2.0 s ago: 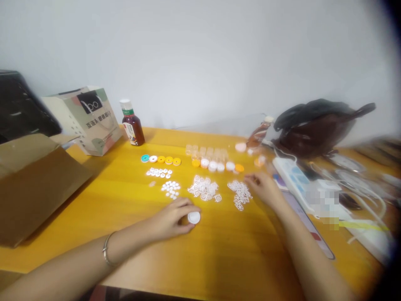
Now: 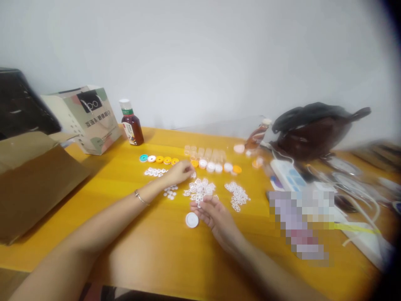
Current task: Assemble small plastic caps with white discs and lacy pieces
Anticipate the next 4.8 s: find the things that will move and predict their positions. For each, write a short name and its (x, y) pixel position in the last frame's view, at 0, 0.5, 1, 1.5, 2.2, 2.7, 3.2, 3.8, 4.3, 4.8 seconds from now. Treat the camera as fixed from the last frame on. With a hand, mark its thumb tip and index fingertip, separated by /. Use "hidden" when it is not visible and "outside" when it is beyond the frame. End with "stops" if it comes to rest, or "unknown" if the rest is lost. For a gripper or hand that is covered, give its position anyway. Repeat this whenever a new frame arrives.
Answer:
white lacy wheel piece: (194, 175) (181, 187) (182, 194) (182, 198) (192, 203) stops
left hand: (192, 172)/(193, 173) (178, 185)/(182, 183) (181, 198)/(183, 193) (183, 200)/(184, 196) (189, 206)/(190, 198) (189, 210)/(191, 201) stops
right hand: (201, 202)/(205, 201) (199, 205)/(203, 204) (202, 202)/(200, 205) (201, 202)/(201, 205) (199, 205)/(198, 206) (196, 207)/(196, 210) (197, 207)/(195, 206) (197, 206)/(194, 209) stops

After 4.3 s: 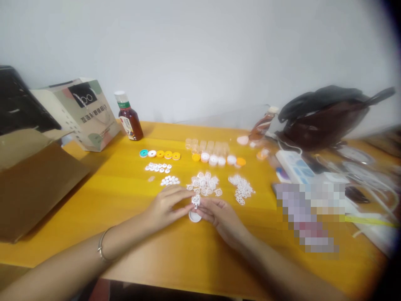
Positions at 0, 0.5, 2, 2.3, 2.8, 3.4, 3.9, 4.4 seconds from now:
small white lacy piece: (197, 202) (197, 202) (195, 205) (196, 202) (203, 194) (200, 194) (200, 195) (197, 197)
white lacy wheel piece: (195, 201) (195, 200) (194, 202) (196, 200) (202, 193) (200, 193) (200, 193) (197, 196)
white lacy wheel piece: hidden hidden hidden hidden (189, 188) (188, 187) (193, 193) (196, 196)
left hand: (191, 206)/(196, 195) (191, 207)/(197, 196) (192, 201)/(194, 199) (194, 204)/(197, 198) (186, 192)/(191, 187) (187, 192)/(189, 191) (192, 196)/(190, 196) (194, 194)/(193, 196)
right hand: (203, 199)/(197, 202) (199, 202)/(197, 204) (199, 208)/(196, 204) (197, 210)/(198, 201) (203, 200)/(206, 192) (203, 198)/(205, 195) (202, 199)/(205, 194) (198, 202)/(198, 196)

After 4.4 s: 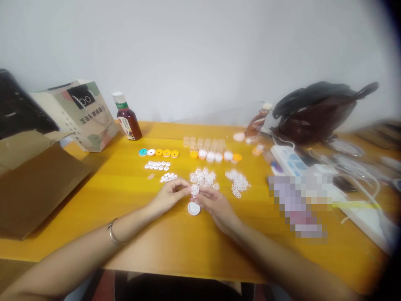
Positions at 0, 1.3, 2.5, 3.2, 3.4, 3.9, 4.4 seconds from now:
left hand: (192, 189)/(191, 191) (191, 196)/(198, 186) (190, 200)/(197, 187) (192, 197)/(198, 188) (193, 193)/(195, 189) (194, 194)/(195, 189) (188, 189)/(190, 185)
right hand: (196, 195)/(196, 190) (200, 192)/(196, 190) (201, 192)/(196, 192) (199, 193)/(195, 194) (198, 194)/(195, 194) (197, 195)/(194, 197) (194, 219)/(197, 199)

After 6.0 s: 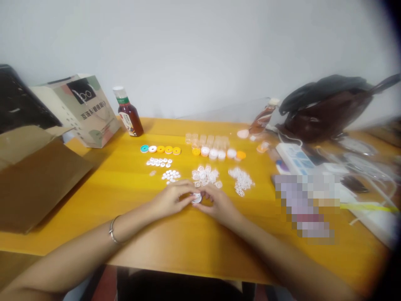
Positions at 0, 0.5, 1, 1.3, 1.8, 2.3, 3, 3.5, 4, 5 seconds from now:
white round cap with orange base: (197, 199) (197, 198) (198, 190) (200, 187) (201, 187) (205, 183) (203, 190) (203, 191) stops
clear plastic cup cover: (188, 138) (188, 138) (188, 138) (188, 138) (190, 138) (191, 163) (201, 181) (201, 184) stops
left hand: (196, 198)/(203, 194) (195, 197)/(202, 194) (193, 192)/(199, 181) (185, 163)/(188, 154) (190, 140)/(191, 134) (192, 167)/(190, 155) (198, 188)/(198, 174) (199, 189)/(199, 178) (197, 186)/(201, 177) (199, 187)/(197, 179)
right hand: (196, 203)/(196, 197) (197, 204)/(195, 197) (197, 199)/(197, 188) (199, 194)/(199, 184) (201, 194)/(200, 184) (204, 189)/(204, 181) (200, 196)/(200, 186) (200, 196)/(198, 188) (202, 198)/(198, 196) (200, 196)/(199, 199)

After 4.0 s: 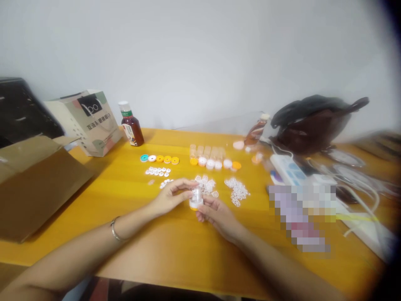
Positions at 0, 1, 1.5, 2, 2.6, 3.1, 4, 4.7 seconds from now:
left hand: (193, 194)/(197, 186) (195, 196)/(193, 188) (189, 187)/(192, 183) (196, 197)/(191, 191) (193, 194)/(188, 189) (192, 195)/(190, 190) (195, 199)/(186, 194) (194, 198)/(195, 190)
right hand: (198, 207)/(194, 205) (196, 204)/(195, 207) (194, 204)/(194, 207) (191, 206)/(191, 204) (192, 205)/(193, 205) (192, 206)/(193, 207) (192, 208)/(189, 196) (194, 209)/(193, 208)

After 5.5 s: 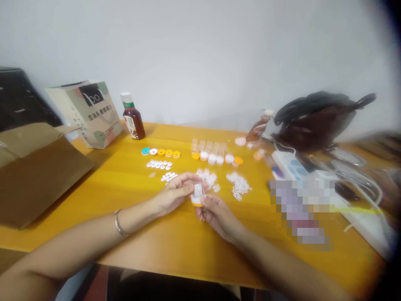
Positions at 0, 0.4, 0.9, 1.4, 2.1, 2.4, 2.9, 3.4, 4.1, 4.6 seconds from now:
left hand: (194, 185)/(200, 181) (198, 190)/(194, 185) (194, 186)/(199, 180) (194, 186)/(200, 182) (194, 185)/(199, 175) (196, 188)/(199, 175) (198, 188)/(197, 178) (194, 183)/(199, 175) (196, 186)/(199, 173) (200, 192)/(202, 192)
right hand: (201, 198)/(200, 208) (195, 202)/(196, 202) (199, 198)/(199, 204) (198, 198)/(198, 203) (198, 197)/(197, 202) (199, 197)/(197, 201) (198, 198)/(198, 201) (199, 197)/(198, 200) (200, 198)/(197, 199) (198, 200)/(198, 205)

